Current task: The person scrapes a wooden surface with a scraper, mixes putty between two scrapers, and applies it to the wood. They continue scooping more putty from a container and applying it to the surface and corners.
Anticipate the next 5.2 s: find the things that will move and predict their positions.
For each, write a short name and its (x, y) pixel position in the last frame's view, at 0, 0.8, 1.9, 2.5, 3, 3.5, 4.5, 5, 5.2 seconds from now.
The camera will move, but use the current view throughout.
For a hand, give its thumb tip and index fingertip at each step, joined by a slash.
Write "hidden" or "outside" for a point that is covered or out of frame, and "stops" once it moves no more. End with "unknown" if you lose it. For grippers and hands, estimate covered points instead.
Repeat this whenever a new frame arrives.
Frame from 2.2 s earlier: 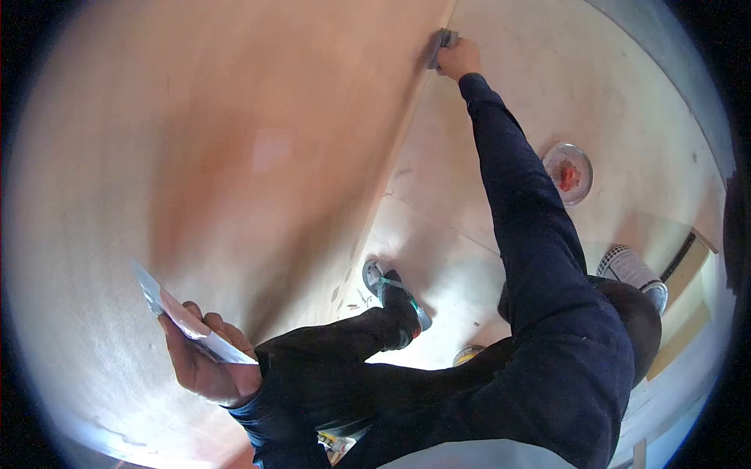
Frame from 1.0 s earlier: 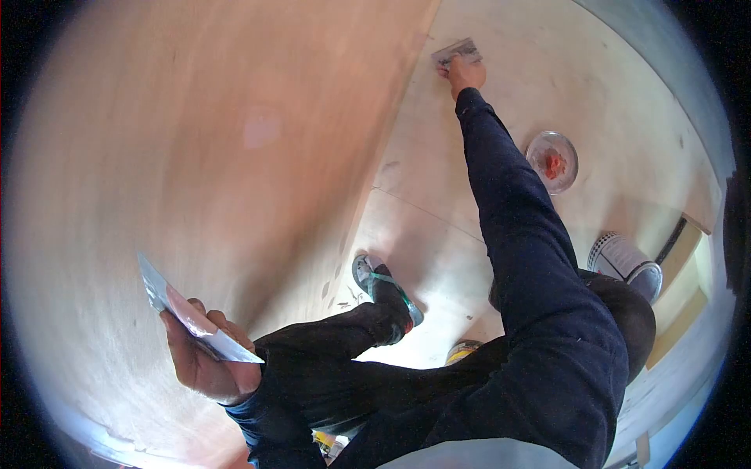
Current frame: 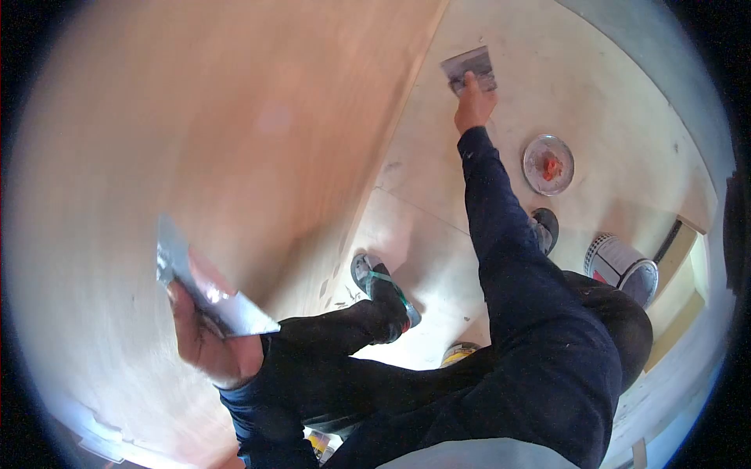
flat metal putty scraper: (208, 290) (214, 399) (148, 352) (267, 292) (247, 302) (246, 320) (252, 337) (259, 346) (256, 339)
flat metal putty scraper: (469, 70) outside (431, 165) (422, 164) (409, 160) (424, 159) (415, 141) (425, 157) (417, 140)
left hand: (174, 292)/(182, 260) (199, 406)/(192, 393) (128, 388)/(109, 348) (251, 322)/(235, 272) (242, 325)/(216, 280) (235, 351)/(211, 305) (231, 366)/(208, 317) (234, 382)/(216, 329) (234, 373)/(209, 324)
right hand: (474, 75)/(480, 69) (314, 465)/outside (442, 167)/(434, 155) (424, 162)/(420, 155) (410, 170)/(412, 154) (426, 161)/(425, 150) (420, 146)/(419, 131) (425, 161)/(423, 149) (420, 142)/(417, 129)

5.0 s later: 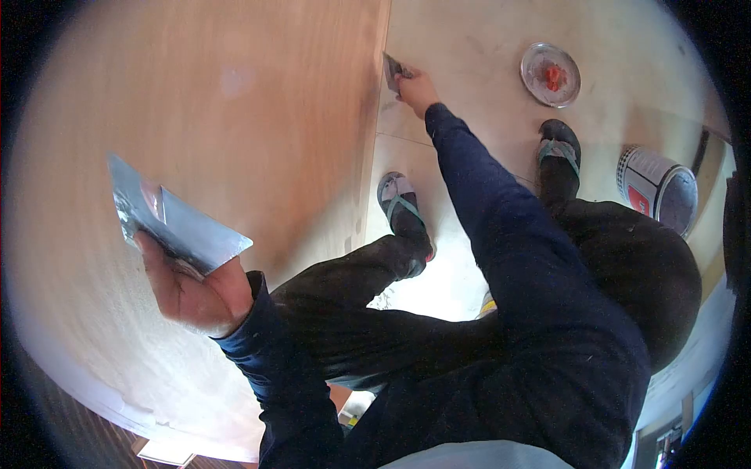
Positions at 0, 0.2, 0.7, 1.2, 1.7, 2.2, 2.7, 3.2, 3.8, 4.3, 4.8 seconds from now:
flat metal putty scraper: (175, 225) (174, 219) (176, 225) (178, 227) (177, 238) (261, 209) (212, 227) (163, 212) (188, 237) (267, 239) (199, 258)
flat metal putty scraper: (394, 73) (386, 62) (388, 61) (372, 63) (369, 39) (317, 138) (318, 156) (391, 24) (371, 132) (339, 124) (309, 195)
left hand: (139, 253)/(139, 205) (138, 240)/(136, 204) (138, 247)/(135, 201) (137, 250)/(137, 207) (137, 267)/(136, 220) (222, 236)/(236, 204) (186, 244)/(189, 214) (130, 219)/(139, 173) (151, 240)/(155, 194) (255, 263)/(260, 237) (184, 275)/(182, 256)
right hand: (395, 75)/(391, 67) (387, 62)/(384, 53) (386, 64)/(383, 57) (376, 72)/(372, 61) (369, 43)/(371, 34) (325, 146)/(285, 123) (357, 157)/(314, 160) (398, 36)/(386, 13) (388, 145)/(368, 125) (355, 154)/(338, 105) (342, 197)/(280, 195)

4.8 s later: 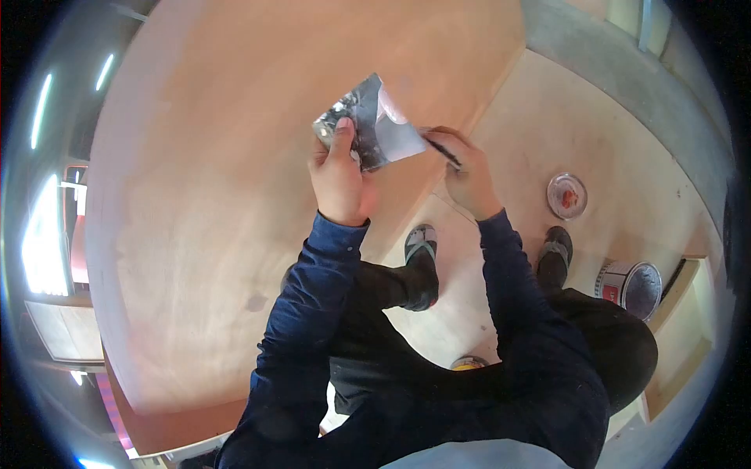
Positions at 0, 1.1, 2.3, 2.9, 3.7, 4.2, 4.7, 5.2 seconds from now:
flat metal putty scraper: (370, 124) (395, 76) (384, 83) (404, 79) (429, 114) (401, 84) (389, 80) (406, 87)
flat metal putty scraper: (439, 148) (490, 127) (480, 108) (489, 103) (492, 129) (499, 102) (482, 100) (443, 167)
left hand: (347, 125)/(355, 116) (385, 61)/(375, 54) (373, 67)/(366, 60) (389, 62)/(387, 55) (413, 101)/(422, 98) (387, 68)/(390, 64) (375, 64)/(386, 63) (395, 66)/(400, 61)
right hand: (450, 163)/(429, 135) (491, 131)/(488, 127) (474, 117)/(475, 115) (489, 113)/(489, 112) (483, 131)/(492, 98) (498, 111)/(499, 95) (488, 113)/(484, 95) (453, 182)/(444, 161)

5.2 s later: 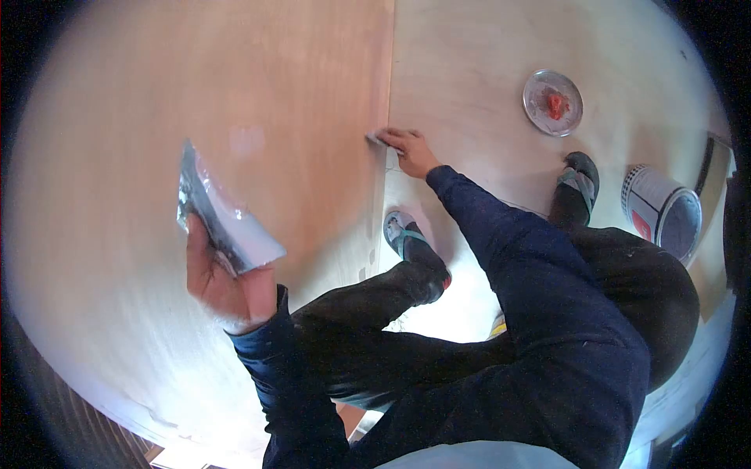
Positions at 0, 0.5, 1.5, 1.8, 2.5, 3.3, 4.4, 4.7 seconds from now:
flat metal putty scraper: (223, 217) (284, 266) (215, 351) (243, 345) (247, 320) (255, 323) (247, 335) (243, 339)
flat metal putty scraper: (383, 141) (317, 255) (334, 296) (409, 192) (390, 157) (381, 189) (379, 221) (366, 254)
left hand: (188, 223)/(194, 185) (280, 283)/(280, 257) (208, 373)/(197, 362) (242, 356)/(224, 349) (227, 342)/(218, 323) (233, 345)/(224, 324) (226, 359)/(218, 334) (220, 362)/(215, 343)
right hand: (404, 150)/(379, 133) (338, 255)/(302, 259) (343, 305)/(325, 298) (410, 201)/(405, 188) (392, 173)/(390, 154) (386, 197)/(385, 178) (380, 234)/(378, 218) (375, 262)/(369, 246)

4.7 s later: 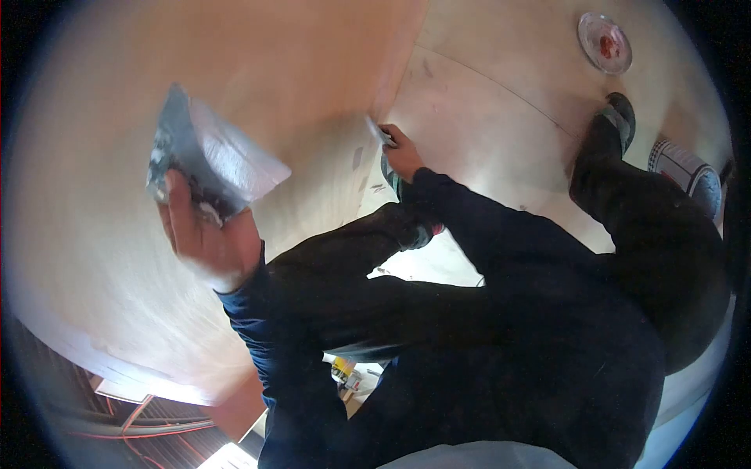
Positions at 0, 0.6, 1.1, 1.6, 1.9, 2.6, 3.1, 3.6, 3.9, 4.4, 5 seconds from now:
flat metal putty scraper: (211, 157) (205, 227) (149, 319) (204, 317) (226, 324) (242, 317) (207, 357) (226, 349) (206, 376) (208, 387) (228, 373)
flat metal putty scraper: (380, 132) (237, 258) (418, 52) (433, 52) (419, 47) (383, 189) (239, 308) (220, 355) (243, 327) (245, 333) (195, 389)
left hand: (162, 189)/(164, 161) (184, 241)/(183, 216) (137, 344)/(119, 315) (188, 333)/(178, 309) (208, 327)/(210, 311) (224, 325)/(221, 306) (209, 367)/(200, 355) (223, 356)/(221, 347) (208, 383)/(204, 377) (218, 395)/(211, 387) (227, 378)/(217, 369)
right hand: (388, 144)/(386, 125) (254, 249)/(191, 260) (421, 71)/(414, 39) (436, 66)/(429, 42) (420, 62)/(413, 37) (385, 194)/(374, 180) (253, 315)/(232, 305) (232, 367)/(215, 345) (245, 334)/(234, 316) (254, 338)/(241, 324) (197, 405)/(177, 384)

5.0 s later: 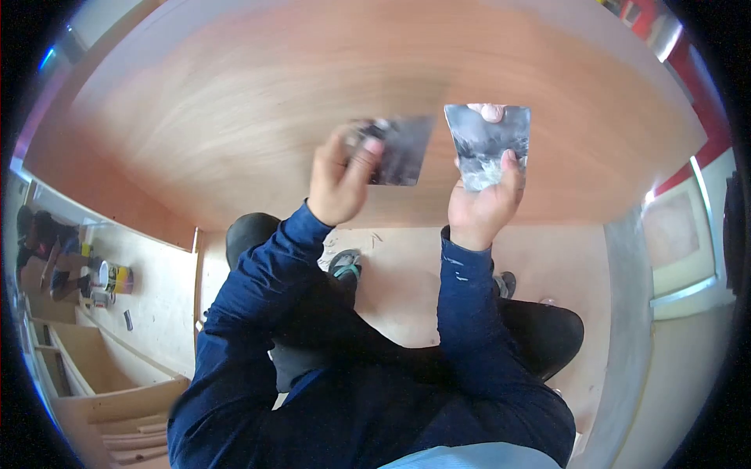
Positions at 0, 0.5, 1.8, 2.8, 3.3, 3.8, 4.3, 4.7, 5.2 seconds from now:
flat metal putty scraper: (393, 149) (367, 132) (378, 141) (379, 141) (380, 141) (377, 137) (365, 140) (362, 140) (352, 139)
flat metal putty scraper: (488, 143) (419, 144) (442, 150) (436, 243) (447, 233) (421, 233) (427, 227) (407, 241) (400, 229)
left hand: (371, 142)/(374, 128) (345, 124)/(348, 119) (366, 138)/(366, 127) (380, 137)/(370, 122) (384, 137)/(370, 121) (382, 131)/(366, 113) (367, 132)/(355, 118) (362, 132)/(351, 120) (355, 133)/(343, 120)
right hand: (510, 155)/(501, 131) (416, 155)/(418, 128) (458, 175)/(433, 140) (438, 247)/(440, 241) (447, 234)/(452, 228) (419, 236)/(425, 229) (421, 228)/(429, 223) (407, 239)/(414, 235) (399, 230)/(403, 225)

